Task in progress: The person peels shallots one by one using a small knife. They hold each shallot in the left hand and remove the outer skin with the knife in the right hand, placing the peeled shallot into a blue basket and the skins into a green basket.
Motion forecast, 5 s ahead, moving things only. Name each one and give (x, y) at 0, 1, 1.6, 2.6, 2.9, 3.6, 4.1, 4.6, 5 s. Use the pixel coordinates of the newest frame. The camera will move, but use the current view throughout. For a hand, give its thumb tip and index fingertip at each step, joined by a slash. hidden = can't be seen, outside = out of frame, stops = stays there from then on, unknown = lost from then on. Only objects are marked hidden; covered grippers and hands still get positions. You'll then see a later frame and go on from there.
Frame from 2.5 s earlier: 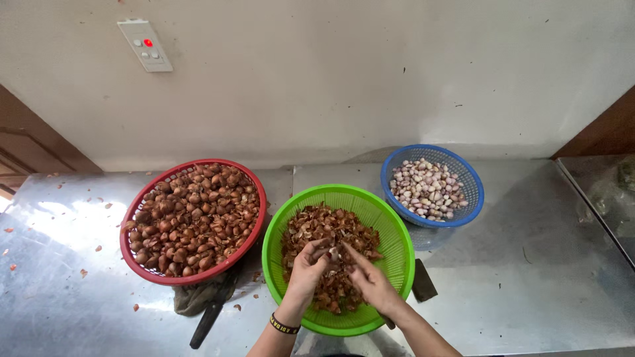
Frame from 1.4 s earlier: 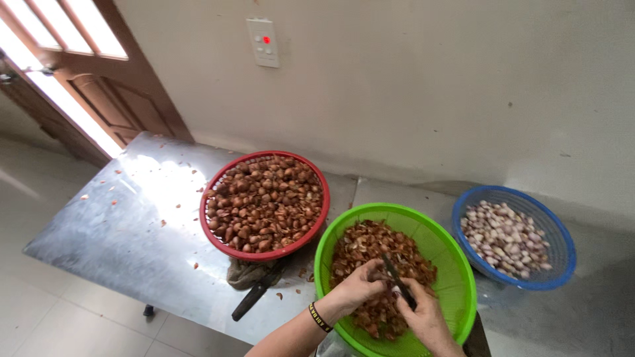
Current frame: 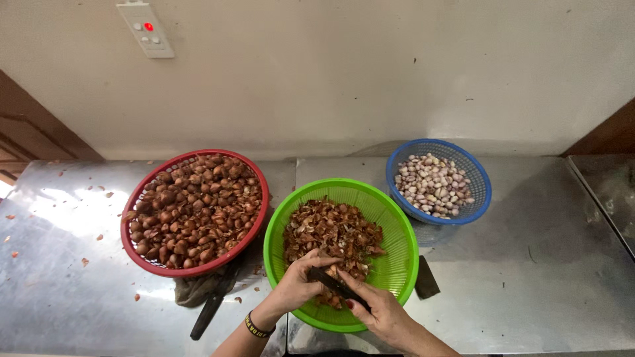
small dark-bladed knife: (342, 290) (362, 286) (349, 289) (361, 308) (355, 300) (354, 293) (360, 289) (358, 297) (359, 299)
small shallot: (330, 271) (342, 261) (322, 272) (337, 268) (333, 265) (333, 265) (329, 259) (332, 267) (332, 269)
left hand: (325, 286)/(340, 262) (331, 270)/(336, 257) (331, 269)/(334, 267) (330, 266)/(336, 267) (328, 266)/(334, 266) (326, 261)/(331, 259) (325, 264)/(330, 250) (328, 267)/(326, 264) (329, 272)/(328, 266)
right hand: (348, 299)/(340, 267) (359, 265)/(350, 256) (344, 298)/(347, 266) (350, 282)/(345, 264) (352, 284)/(345, 264) (358, 276)/(344, 291) (363, 274)/(354, 259) (359, 281)/(340, 270) (362, 283)/(341, 271)

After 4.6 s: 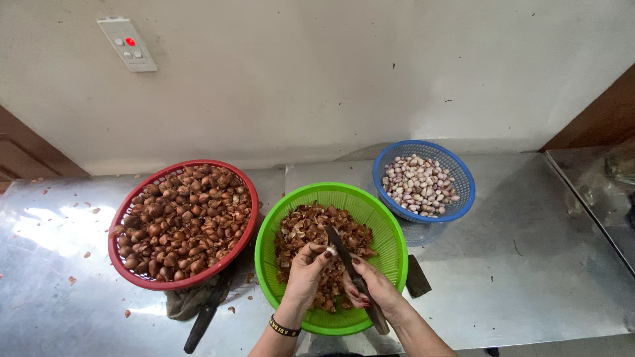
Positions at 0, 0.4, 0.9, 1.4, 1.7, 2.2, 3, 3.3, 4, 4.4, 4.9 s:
small dark-bladed knife: (355, 277) (356, 277) (357, 280) (356, 288) (365, 274) (340, 267) (346, 265) (350, 258) (335, 266) (359, 268) (350, 282)
small shallot: (330, 252) (331, 253) (330, 256) (328, 255) (327, 253) (321, 254) (326, 256) (334, 258) (317, 258) (321, 249) (322, 251)
right hand: (356, 261)/(338, 255) (358, 263)/(339, 254) (356, 266)/(337, 256) (351, 273)/(340, 256) (361, 257)/(350, 242) (339, 275)/(337, 248) (337, 269)/(335, 256) (341, 259)/(342, 257) (335, 275)/(332, 248) (345, 258)/(349, 235) (340, 268)/(332, 248)

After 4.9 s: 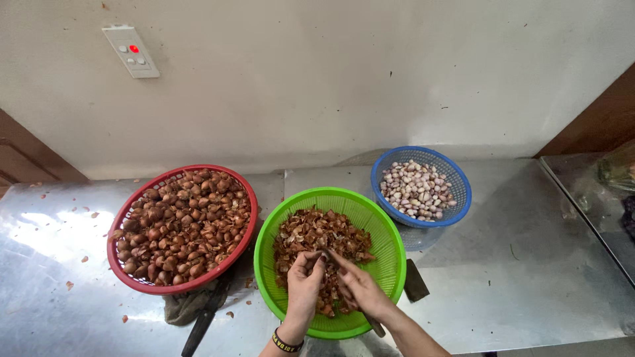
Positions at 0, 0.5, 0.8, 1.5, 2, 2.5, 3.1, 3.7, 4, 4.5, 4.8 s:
small dark-bladed knife: (351, 286) (342, 267) (403, 196) (347, 281) (347, 287) (354, 283) (344, 275) (343, 277) (345, 273) (354, 296) (358, 284)
small shallot: (323, 255) (332, 271) hidden hidden hidden hidden hidden hidden hidden hidden hidden
small shallot: hidden hidden (323, 272) (318, 262) (326, 256) (324, 255) (317, 263) (318, 263) (324, 256) (328, 258) (324, 255)
left hand: (322, 259)/(323, 256) (329, 264)/(331, 267) (327, 272)/(327, 254) (323, 267)/(323, 260) (322, 261)/(327, 250) (318, 260)/(321, 249) (324, 264)/(321, 257) (327, 266)/(329, 253) (326, 264)/(326, 249) (323, 263)/(330, 252) (323, 259)/(325, 244)
right hand: (342, 271)/(333, 251) (336, 276)/(338, 263) (390, 205)/(405, 187) (342, 284)/(339, 259) (348, 271)/(334, 268) (348, 282)/(347, 253) (338, 284)/(337, 258) (336, 285)/(337, 257) (338, 276)/(337, 254) (341, 275)/(336, 256) (350, 263)/(346, 246)

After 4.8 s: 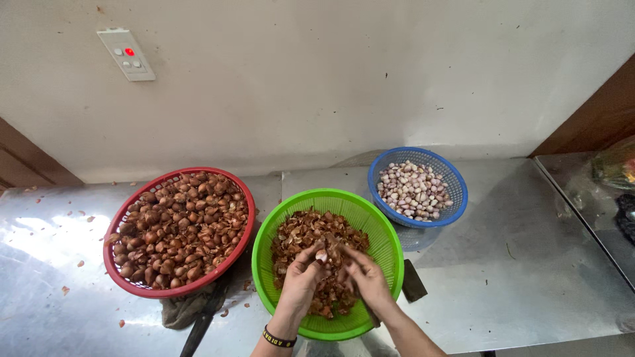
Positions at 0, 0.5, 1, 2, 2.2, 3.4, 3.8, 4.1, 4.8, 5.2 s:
right hand: (347, 264)/(343, 247) (341, 283)/(332, 255) (351, 271)/(338, 258) (340, 274)/(330, 250) (346, 267)/(332, 252) (343, 275)/(329, 256) (348, 268)/(335, 252) (341, 276)/(336, 250) (337, 271)/(329, 249) (343, 269)/(336, 248)

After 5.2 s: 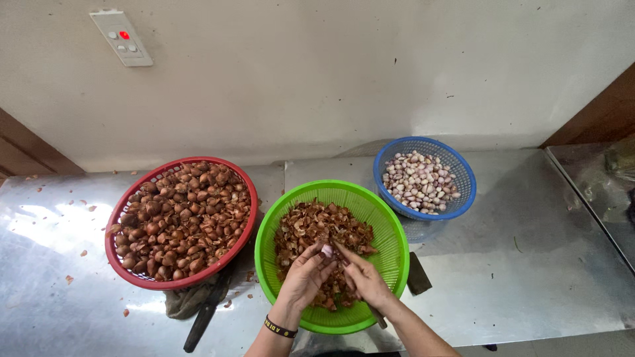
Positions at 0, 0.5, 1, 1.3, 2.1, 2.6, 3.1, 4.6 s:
small dark-bladed knife: (357, 283) (357, 281) (352, 283) (352, 288) (362, 286) (363, 250) (407, 208) (391, 275)
small shallot: (326, 251) (322, 255) (319, 258) (319, 257) (326, 259) (351, 250) hidden hidden
left hand: (319, 254)/(323, 243) (315, 254)/(324, 244) (312, 255)/(321, 248) (314, 253)/(322, 246) (318, 256)/(327, 249) (323, 254)/(320, 236) (154, 192)/(145, 177) (363, 273)/(361, 261)
right hand: (348, 264)/(341, 242) (348, 264)/(336, 246) (346, 265)/(331, 252) (340, 272)/(332, 252) (352, 264)/(344, 247) (353, 253)/(352, 245) (410, 190)/(392, 207) (376, 264)/(380, 241)

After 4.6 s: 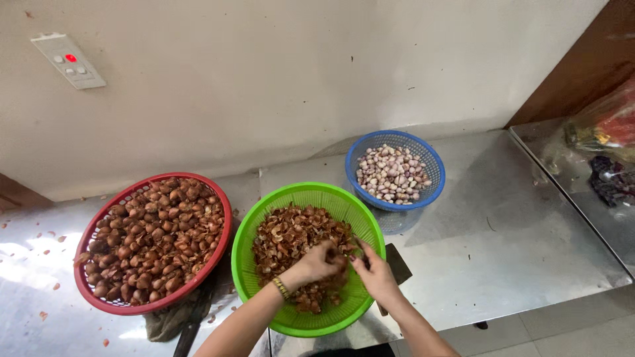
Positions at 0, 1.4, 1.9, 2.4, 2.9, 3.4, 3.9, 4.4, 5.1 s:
small dark-bladed knife: (368, 268) (321, 266) (321, 267) (336, 286) (332, 272) (345, 274) (321, 269) (320, 266) (329, 275)
small shallot: (335, 258) (293, 261) (293, 269) (307, 253) (308, 251) (302, 248) (305, 254) (296, 254) (304, 250)
left hand: (341, 269)/(339, 257) (306, 260)/(304, 250) (309, 262)/(306, 257) (300, 257)/(306, 250) (299, 253)/(310, 243) (296, 253)/(300, 239) (302, 261)/(307, 250) (297, 251)/(300, 248) (304, 256)/(307, 242)
right hand: (353, 259)/(355, 235) (321, 277)/(318, 245) (322, 281)/(320, 254) (327, 271)/(321, 249) (329, 262)/(322, 248) (333, 251)/(334, 229) (322, 275)/(313, 250) (319, 271)/(310, 248) (319, 268)/(312, 243)

